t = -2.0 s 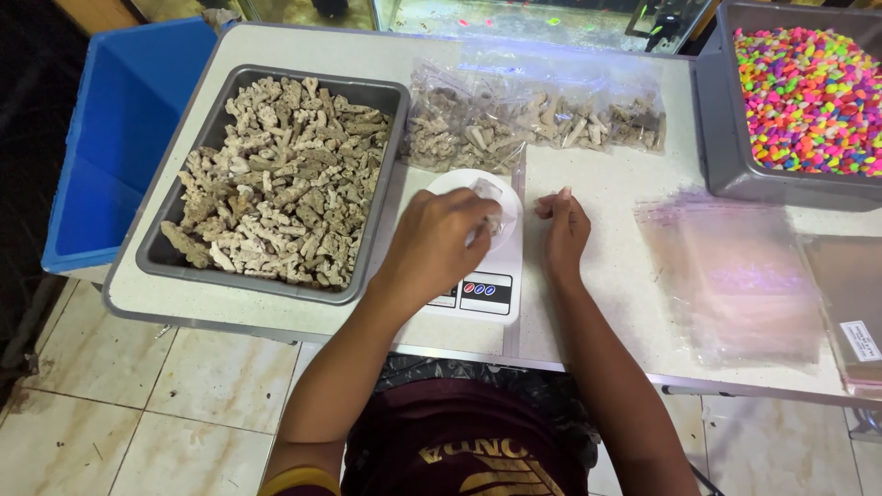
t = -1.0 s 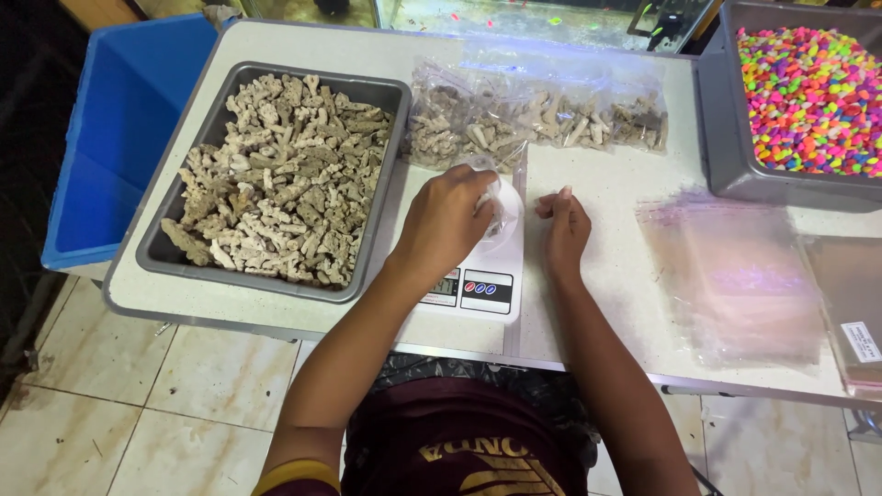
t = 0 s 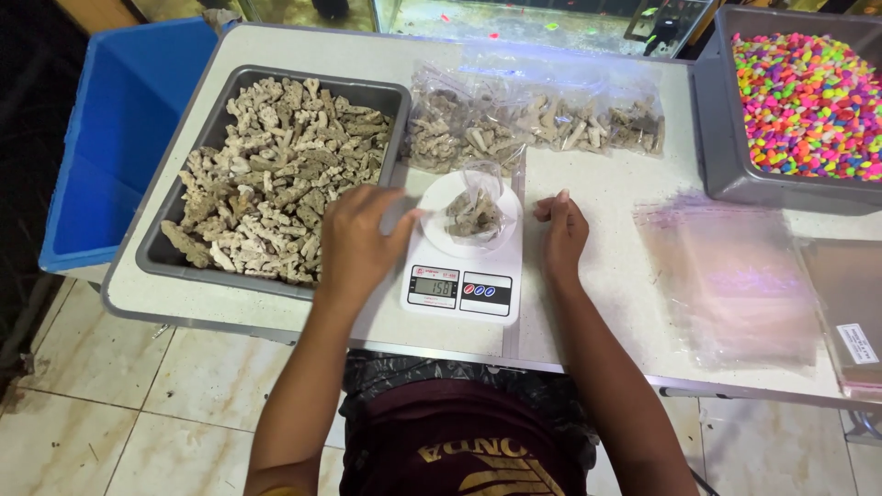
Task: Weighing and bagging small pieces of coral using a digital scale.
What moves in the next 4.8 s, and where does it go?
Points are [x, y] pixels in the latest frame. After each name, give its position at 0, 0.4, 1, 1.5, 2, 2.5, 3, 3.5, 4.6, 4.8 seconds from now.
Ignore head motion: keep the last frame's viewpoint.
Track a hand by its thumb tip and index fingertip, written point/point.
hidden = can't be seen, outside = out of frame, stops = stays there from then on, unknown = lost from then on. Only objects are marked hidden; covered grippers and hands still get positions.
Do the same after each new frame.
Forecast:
left hand: [415, 217]/[405, 199] [359, 229]/[345, 207] [350, 235]/[347, 213] [349, 236]/[345, 208] [346, 233]/[358, 215] [342, 237]/[354, 222] [346, 235]/[356, 219] [334, 236]/[342, 218] [339, 232]/[346, 221] [341, 237]/[347, 224]

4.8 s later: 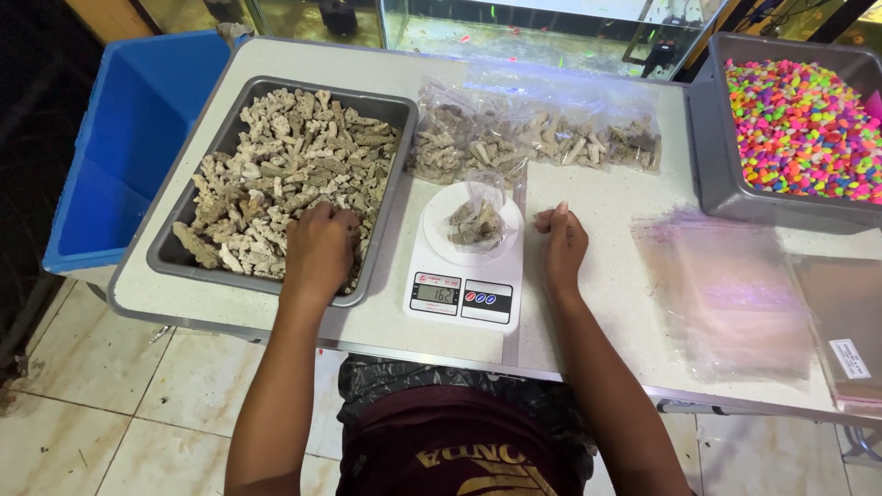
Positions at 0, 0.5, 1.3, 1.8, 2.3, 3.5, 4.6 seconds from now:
small pale coral piece: hidden [347, 213] [492, 230] [494, 227] hidden hidden hidden
left hand: [346, 243]/[352, 230] [351, 217]/[347, 201] [480, 239]/[490, 219] [478, 229]/[491, 211] [445, 221]/[441, 203] [345, 261]/[354, 237] [341, 248]/[347, 246]

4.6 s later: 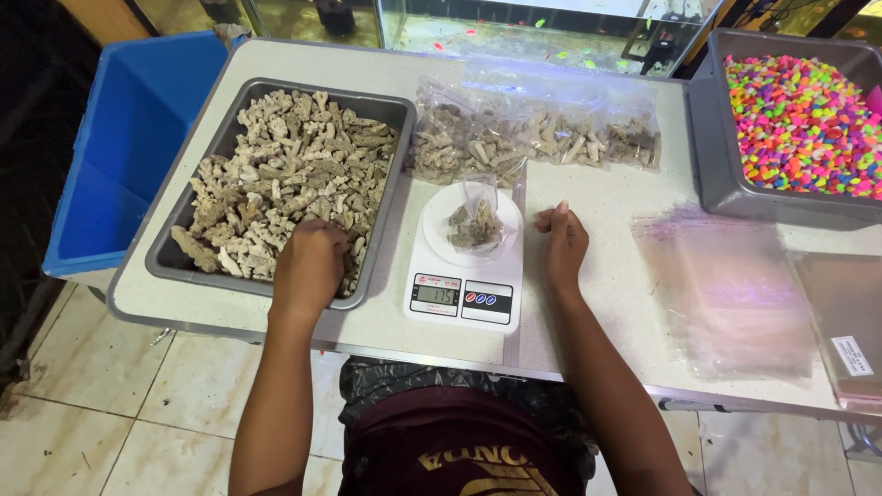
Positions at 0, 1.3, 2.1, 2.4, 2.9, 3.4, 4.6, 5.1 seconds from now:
left hand: [340, 250]/[346, 248] [336, 255]/[346, 251] [480, 248]/[491, 240] [483, 238]/[493, 236] [488, 230]/[501, 204] [485, 224]/[494, 189] [351, 252]/[347, 239] [352, 256]/[347, 247]

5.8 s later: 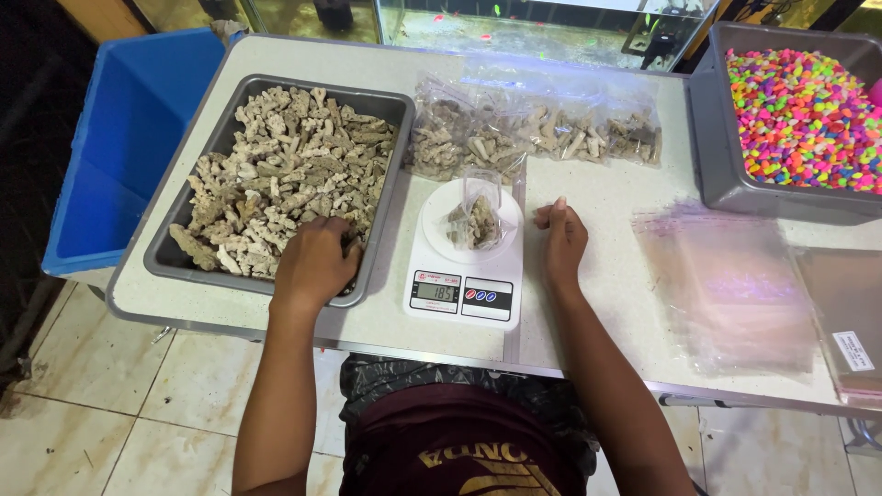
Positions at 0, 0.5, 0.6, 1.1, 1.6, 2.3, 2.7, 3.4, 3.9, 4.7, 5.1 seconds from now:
clear plastic bag of coral pieces: [475, 219] [475, 219] [475, 219] [475, 219] [475, 219] [475, 219] [475, 219] [475, 219] [475, 219] [491, 220] [495, 227]
long beige coral piece: hidden hidden hidden hidden [344, 195] [465, 215] [475, 208] hidden hidden hidden hidden
left hand: [357, 251]/[345, 233] [347, 240]/[345, 237] [345, 238]/[344, 238] [337, 230]/[338, 226] [317, 205]/[321, 202] [438, 226]/[447, 218] [460, 217]/[468, 210] [456, 231]/[449, 223] [438, 230]/[430, 221] [495, 268]/[502, 189] [511, 266]/[495, 189]
right hand: [565, 199]/[537, 214] [564, 198]/[537, 214] [564, 198]/[536, 213] [565, 199]/[537, 213] [565, 200]/[537, 214] [565, 199]/[538, 214] [566, 199]/[538, 213] [564, 200]/[537, 216] [566, 199]/[537, 214] [479, 278]/[504, 206] [486, 268]/[509, 219]

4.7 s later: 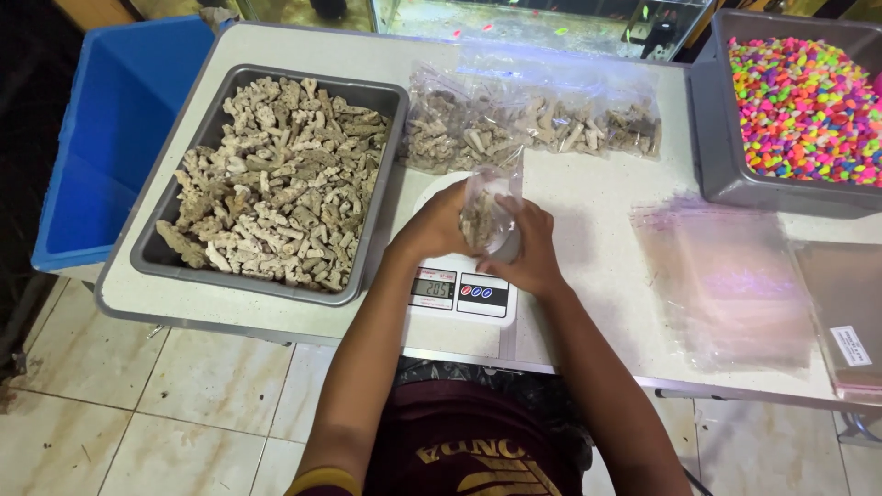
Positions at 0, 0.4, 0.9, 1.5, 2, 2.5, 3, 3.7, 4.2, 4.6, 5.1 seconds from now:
clear plastic bag of coral pieces: [487, 216] [490, 225] [480, 221] [494, 224] [499, 228] [511, 237] [504, 240] [493, 240] [496, 231] [494, 226] [482, 231]
left hand: [492, 263]/[498, 183] [508, 261]/[492, 183] [499, 267]/[478, 180] [508, 255]/[481, 196] [534, 269]/[509, 223] [530, 278]/[515, 220] [516, 281]/[505, 238] [512, 271]/[494, 242] [505, 266]/[487, 225] [495, 242]/[483, 224] [486, 267]/[463, 215]
right hand: [475, 273]/[501, 199] [482, 263]/[506, 213] [510, 246]/[514, 228] [511, 232]/[510, 199] [541, 215]/[529, 203] [575, 209]/[542, 211] [539, 250]/[511, 202] [490, 278]/[490, 213] [500, 249]/[505, 210] [488, 253]/[499, 210] [484, 246]/[491, 218]

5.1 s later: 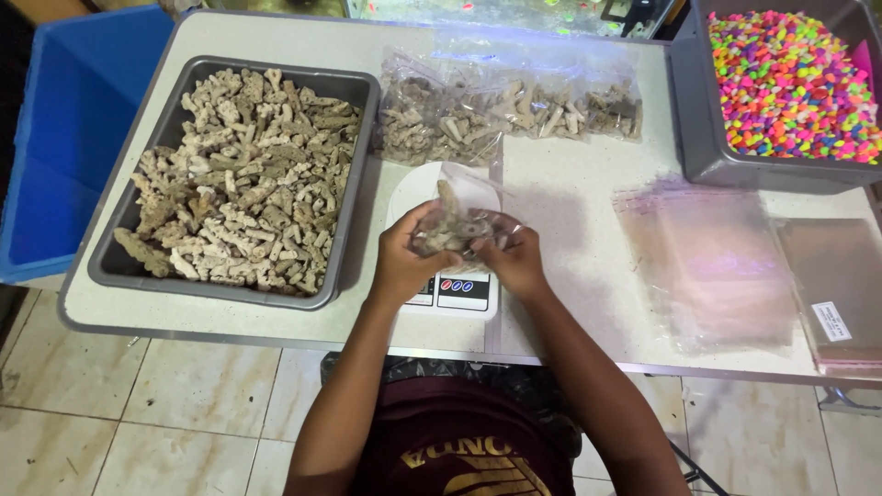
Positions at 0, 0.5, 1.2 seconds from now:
clear plastic bag of coral pieces: [456, 227] [449, 224] [509, 186]
left hand: [465, 263]/[439, 210] [446, 231]/[429, 208] [418, 219]/[405, 200]
right hand: [462, 241]/[469, 212] [459, 248]/[468, 205] [520, 186]/[528, 161]

